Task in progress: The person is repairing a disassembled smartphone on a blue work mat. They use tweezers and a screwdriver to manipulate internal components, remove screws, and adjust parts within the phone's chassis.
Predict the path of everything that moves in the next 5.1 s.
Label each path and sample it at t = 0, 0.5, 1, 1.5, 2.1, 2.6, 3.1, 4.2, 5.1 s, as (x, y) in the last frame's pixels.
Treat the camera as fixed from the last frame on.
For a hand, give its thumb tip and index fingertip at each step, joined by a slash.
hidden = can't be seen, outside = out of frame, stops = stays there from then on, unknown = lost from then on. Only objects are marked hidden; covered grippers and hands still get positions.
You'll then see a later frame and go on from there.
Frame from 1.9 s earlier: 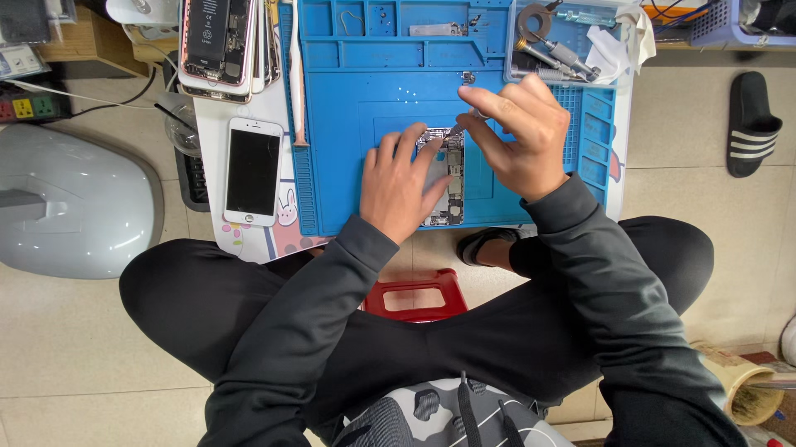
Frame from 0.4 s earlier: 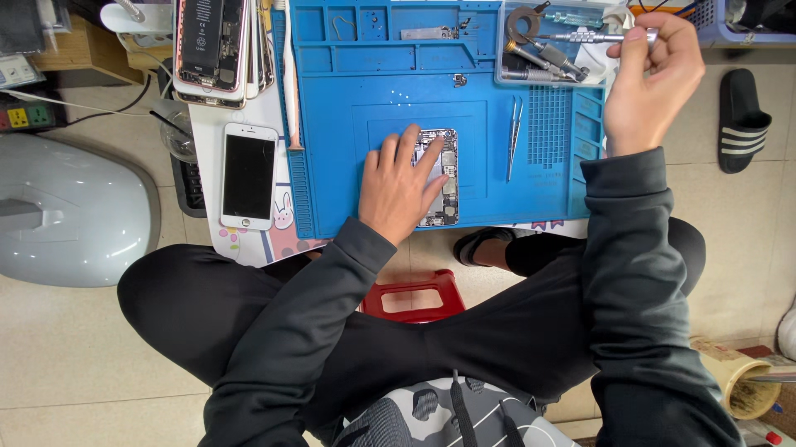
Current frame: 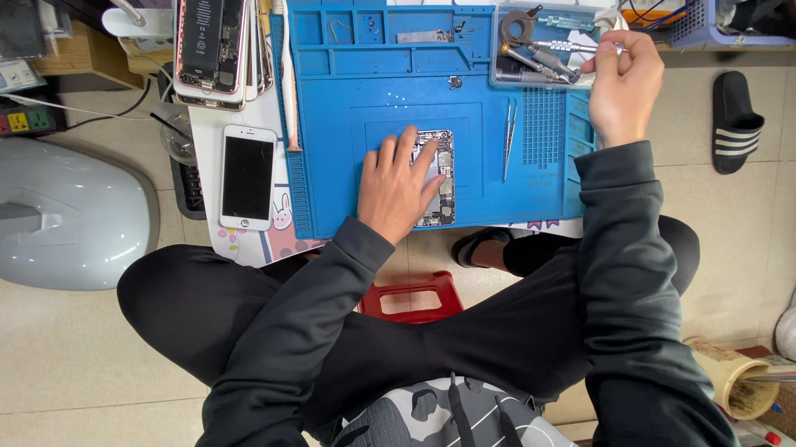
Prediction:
curved metal tweezers: (509, 138) (509, 138) (509, 138) (509, 138) (509, 138) (511, 141) (498, 131) (500, 105) (443, 108)
slim silver screwdriver: (575, 47) (567, 47) (573, 47) (565, 48) (556, 50) stops
right hand: (610, 46)/(602, 40) (610, 50)/(593, 46) (610, 58)/(598, 45) (589, 62)/(584, 45) (531, 87)/(537, 92) (509, 134)/(509, 128) (513, 115)/(501, 108) (486, 110)/(486, 110) (426, 104)/(424, 101)

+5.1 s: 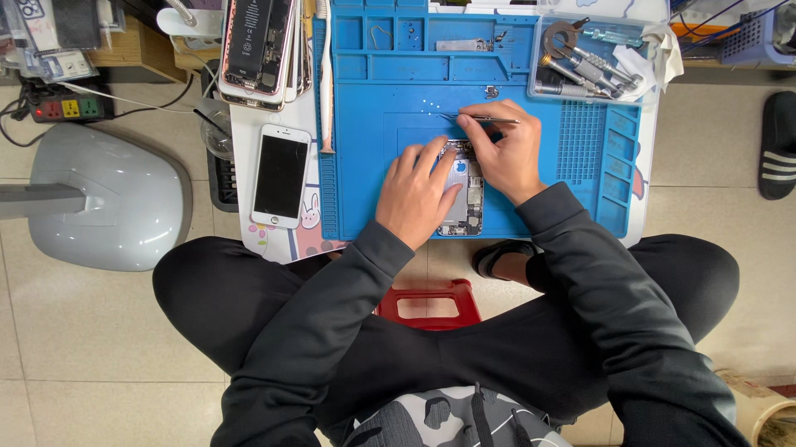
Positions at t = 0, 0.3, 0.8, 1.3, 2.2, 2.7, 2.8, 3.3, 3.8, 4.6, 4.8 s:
curved metal tweezers: (480, 119) (481, 120) (479, 122) (480, 122) (516, 153) (508, 151) stops
right hand: (462, 114)/(460, 111) (462, 114)/(459, 113) (460, 118)/(456, 116) (460, 117)/(456, 117) (496, 146)/(486, 148) (494, 142)/(483, 148) stops

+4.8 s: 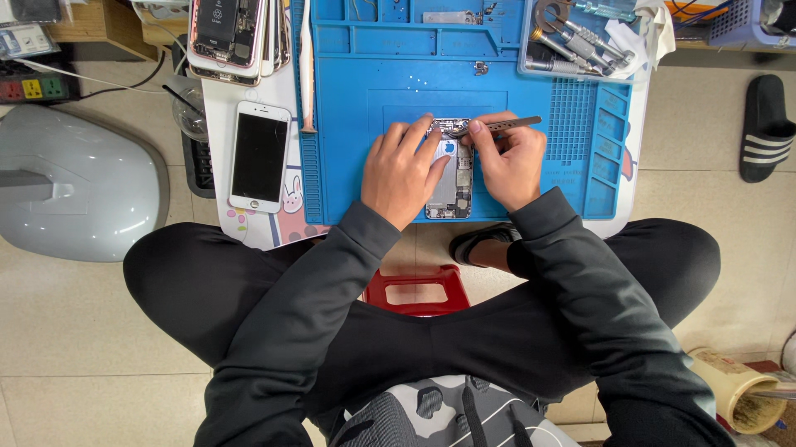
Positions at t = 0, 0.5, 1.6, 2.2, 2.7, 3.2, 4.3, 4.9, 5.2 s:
curved metal tweezers: (496, 127) (497, 127) (528, 155) (527, 147) stops
thick grey screwdriver: (582, 48) (582, 48) (582, 48) (582, 44) (609, 41) (518, 97) (490, 106) (483, 109) (478, 110)
left hand: (446, 155)/(437, 136) (446, 154)/(437, 135) (451, 217)/(446, 145) (456, 211)/(449, 147) (466, 183)/(451, 127) (463, 182)/(452, 127) (462, 183)/(457, 131) (462, 183)/(457, 133) (463, 182)/(453, 124)
right hand: (481, 118)/(470, 126) (479, 119)/(468, 125) (543, 144)/(530, 132) (594, 51)/(603, 38) (614, 45)/(610, 30) (508, 108)/(512, 99) (472, 112)/(479, 103) (468, 113)/(472, 106) (454, 107)/(470, 91)

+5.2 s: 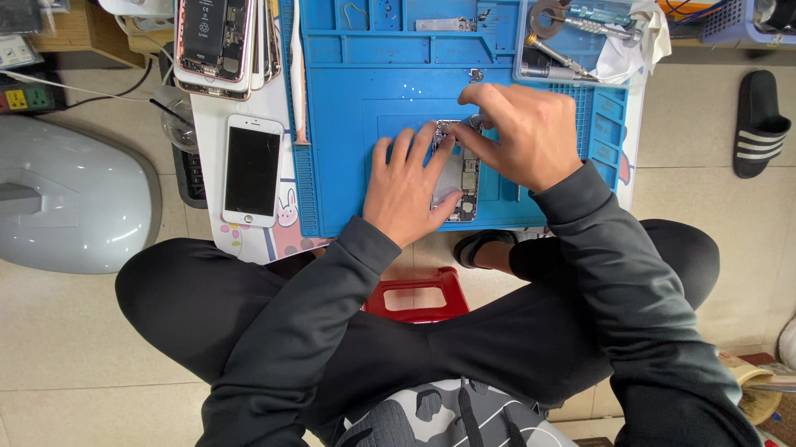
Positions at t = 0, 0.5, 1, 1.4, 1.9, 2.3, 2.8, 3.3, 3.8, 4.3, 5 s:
curved metal tweezers: (526, 165) (526, 165) (526, 165) (526, 165) (526, 165) (526, 165) (526, 165) (526, 165) (526, 165) (504, 174) (530, 135)
thick grey screwdriver: (474, 122) (461, 125) (461, 123) (465, 122) (463, 124) (463, 124) (480, 115) (600, 43) (578, 49) (579, 56) (579, 56)
left hand: (460, 192)/(449, 135) (460, 191)/(448, 137) (460, 192)/(450, 135) (459, 191)/(451, 140) (459, 190)/(450, 140) (460, 191)/(450, 141) (460, 192)/(454, 136) (460, 184)/(454, 135) (457, 175)/(450, 134) (457, 192)/(448, 145) (402, 197)/(429, 204)
right hand: (449, 119)/(466, 103) (471, 107)/(455, 97) (446, 108)/(461, 100) (459, 107)/(456, 87) (474, 104)/(458, 100) (465, 103)/(460, 97) (494, 89)/(484, 79) (624, 44)/(623, 35) (601, 63)/(597, 50) (504, 154)/(506, 140) (514, 138)/(534, 107)

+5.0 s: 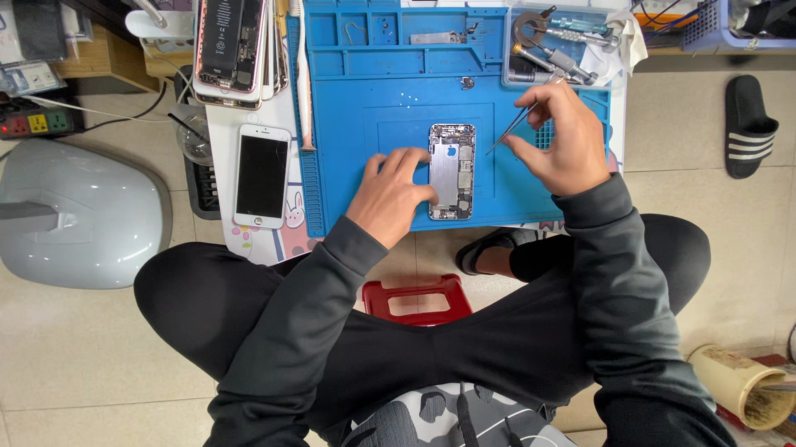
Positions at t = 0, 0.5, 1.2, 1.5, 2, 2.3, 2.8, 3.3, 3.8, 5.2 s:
opened smartphone chassis: (451, 171) (451, 176) (447, 156) (443, 153) stops
curved metal tweezers: (516, 123) (578, 100) (575, 96) (526, 105) (443, 97) (433, 96) (437, 98) (436, 101) (439, 103) (492, 138)
left hand: (404, 198)/(429, 203) (419, 194)/(428, 204) (470, 171)/(461, 177) (457, 170)/(459, 174) (389, 142)/(379, 144) (394, 160)/(384, 139) (395, 160)/(386, 138) (396, 161)/(383, 139) (395, 180)/(386, 137) (436, 148)/(442, 138)
right hand: (506, 137)/(522, 106) (545, 95)/(531, 106) (535, 102)/(535, 105) (505, 105)/(505, 103) (434, 99)/(432, 108) (430, 94)/(427, 113) (429, 96)/(428, 114) (428, 98)/(424, 111) (429, 100)/(426, 108) (472, 135)/(468, 142)

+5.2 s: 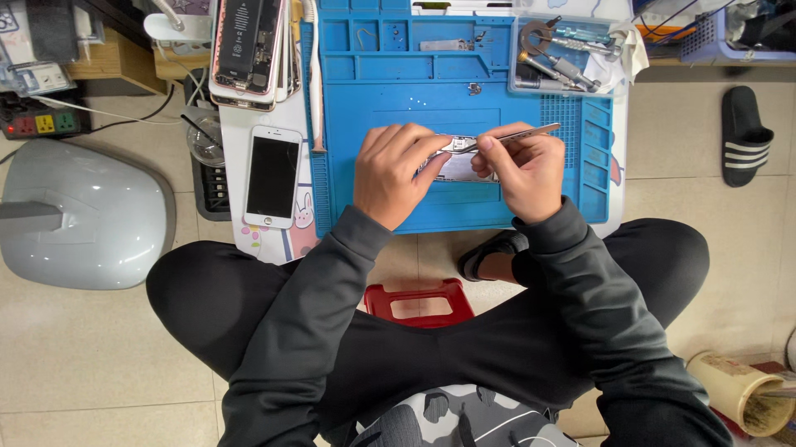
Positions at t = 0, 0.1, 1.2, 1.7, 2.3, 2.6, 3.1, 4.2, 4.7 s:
curved metal tweezers: (507, 138) (508, 137) (510, 169) (511, 170) (508, 170) (509, 169) (510, 159) (474, 164) (473, 167)
left hand: (446, 150)/(453, 140) (444, 149)/(447, 148) (448, 149)/(452, 147) (446, 152)/(451, 148) (447, 152)/(451, 150) (448, 152)/(452, 150) (452, 160)/(456, 147) (420, 160)/(424, 138) (420, 161)/(423, 139)
right hand: (482, 138)/(477, 145) (482, 138)/(477, 145) (477, 159)/(475, 162) (476, 159)/(475, 164) (475, 160)/(473, 165) (476, 159)/(475, 162) (478, 152)/(480, 153) (452, 161)/(448, 159) (450, 162)/(448, 161)

